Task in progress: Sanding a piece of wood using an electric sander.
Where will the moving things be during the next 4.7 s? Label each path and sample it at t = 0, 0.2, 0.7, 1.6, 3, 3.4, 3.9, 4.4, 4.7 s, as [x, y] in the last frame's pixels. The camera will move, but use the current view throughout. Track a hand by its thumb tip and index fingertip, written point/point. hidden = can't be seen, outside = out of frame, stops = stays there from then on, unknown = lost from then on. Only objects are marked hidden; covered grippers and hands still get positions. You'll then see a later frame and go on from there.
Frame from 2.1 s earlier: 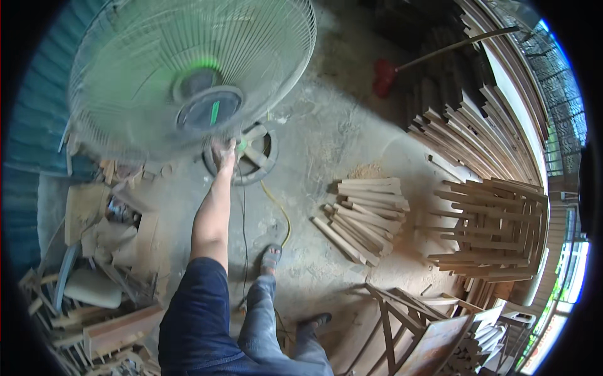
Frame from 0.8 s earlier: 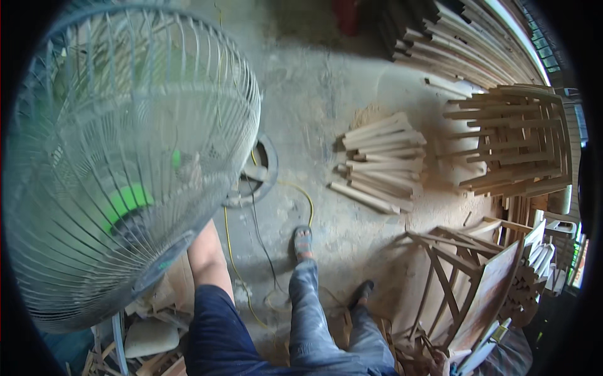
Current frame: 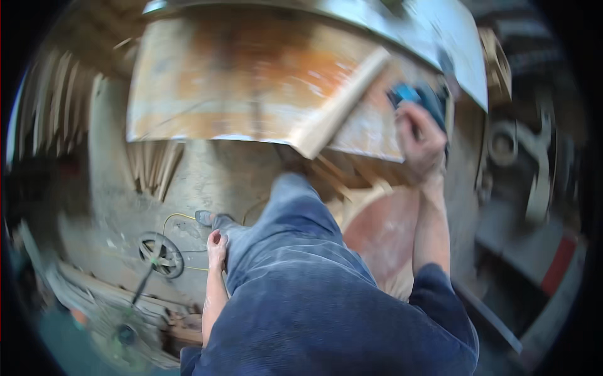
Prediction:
wooden stool with round reddish seat: [382, 230] [382, 230] [382, 230] [379, 238] [414, 199] stops
curved tapered wooden leg: [337, 106] [337, 106] [337, 106] [337, 106] [337, 106] [328, 97] [330, 107] [344, 97] [342, 98]
blue electric sander: [415, 101] [415, 101] [415, 101] [415, 101] [426, 112] [421, 110] [425, 115] [430, 124] [427, 125]
black angle grinder with sanding disc: [447, 80] [447, 80] [447, 80] [447, 80] [447, 80] [447, 80] [447, 80] [447, 80] [476, 132]
left hand: [225, 236]/[217, 230] [231, 237]/[225, 227] [242, 177]/[235, 164] [211, 214]/[206, 202] [319, 160]/[293, 137] [309, 155]/[288, 137] [327, 163]/[303, 151] [340, 150]/[314, 143] [338, 153]/[310, 146]
right hand: [403, 123]/[403, 112] [474, 151]/[478, 146] [411, 180]/[412, 183] [367, 200]/[374, 195] [435, 121]/[449, 103] [425, 118]/[437, 94] [430, 122]/[429, 103] [432, 132]/[437, 109] [445, 114]/[450, 104]

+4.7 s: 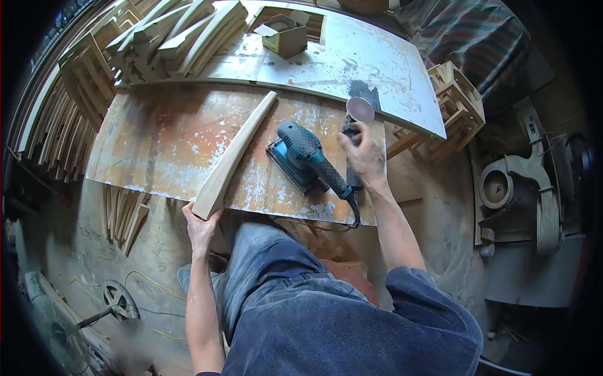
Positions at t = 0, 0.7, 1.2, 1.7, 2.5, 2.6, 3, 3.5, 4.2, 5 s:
curved tapered wooden leg: [232, 156] [233, 166] [238, 163] [248, 160] [244, 173] [244, 171] [300, 177] [302, 182] [316, 177] [311, 179]
blue electric sander: [301, 157] [301, 157] [301, 157] [295, 154] [296, 153] [310, 156] [351, 171] [317, 175] [255, 198] [267, 191]
black angle grinder with sanding disc: [354, 132] [384, 82] [372, 80] [371, 85] stops
left hand: [219, 209]/[193, 203] [218, 220]/[195, 211] [224, 214]/[198, 205] [225, 215]/[203, 200] [209, 226]/[191, 204] [210, 224]/[194, 201] [257, 223]/[245, 200] [263, 222]/[245, 197] [266, 223]/[245, 198] [261, 227]/[242, 200]
right hand: [335, 139]/[355, 129] [392, 104]/[397, 93] [375, 98]/[381, 85] [312, 164]/[320, 131] [321, 173]/[321, 146] [329, 175]/[332, 152] [367, 191]/[373, 167] [339, 195]/[344, 169] [284, 214]/[286, 179] [295, 211]/[295, 176]

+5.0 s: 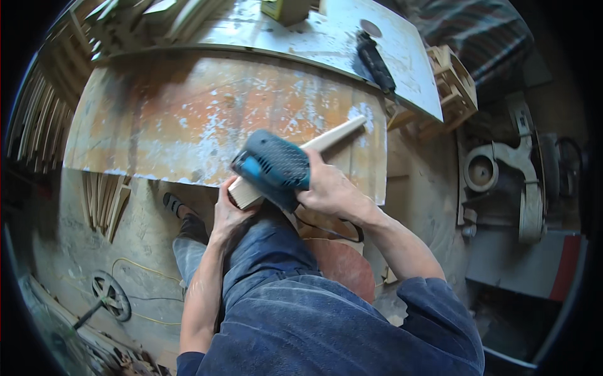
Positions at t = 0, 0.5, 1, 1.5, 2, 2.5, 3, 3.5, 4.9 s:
curved tapered wooden leg: [306, 152] [304, 156] [283, 167] [298, 159] [277, 171] [287, 162] [273, 174] [305, 150] [276, 169]
blue electric sander: [273, 169] [380, 119] [310, 157] [368, 133] [313, 168] [336, 149] [312, 166] [297, 181] [321, 155]
left hand: [259, 207]/[237, 177] [260, 210]/[240, 176] [256, 210]/[235, 178] [257, 212]/[236, 181] [259, 210]/[238, 177] [258, 207]/[239, 179] [257, 208]/[237, 178] [260, 212]/[238, 183] [255, 217]/[249, 202]
right hand: [302, 190]/[302, 152] [387, 129]/[389, 133] [339, 176]/[344, 146] [385, 146]/[387, 149] [338, 191]/[345, 160] [353, 167]/[359, 141] [332, 193]/[341, 161] [327, 202]/[331, 167] [339, 179]/[352, 149]

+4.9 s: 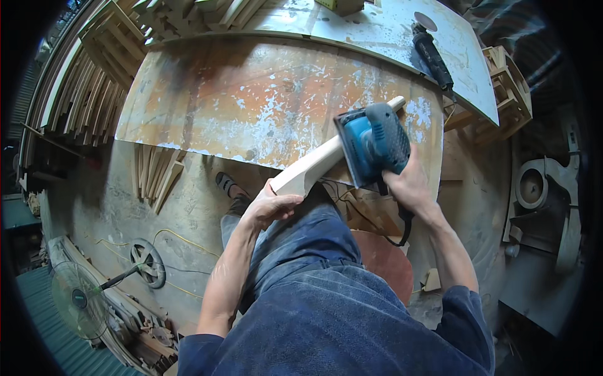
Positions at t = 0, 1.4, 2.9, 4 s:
curved tapered wooden leg: [328, 154] [328, 154] [307, 153] [309, 147]
blue electric sander: [374, 144] [379, 132] [346, 142] [371, 94]
left hand: [303, 201]/[299, 185] [295, 211]/[282, 172] [272, 215]/[263, 174] [267, 209]/[257, 171]
right hand: [389, 169]/[404, 139] [395, 155]/[408, 128] [369, 166]/[375, 129] [390, 109]/[392, 94]

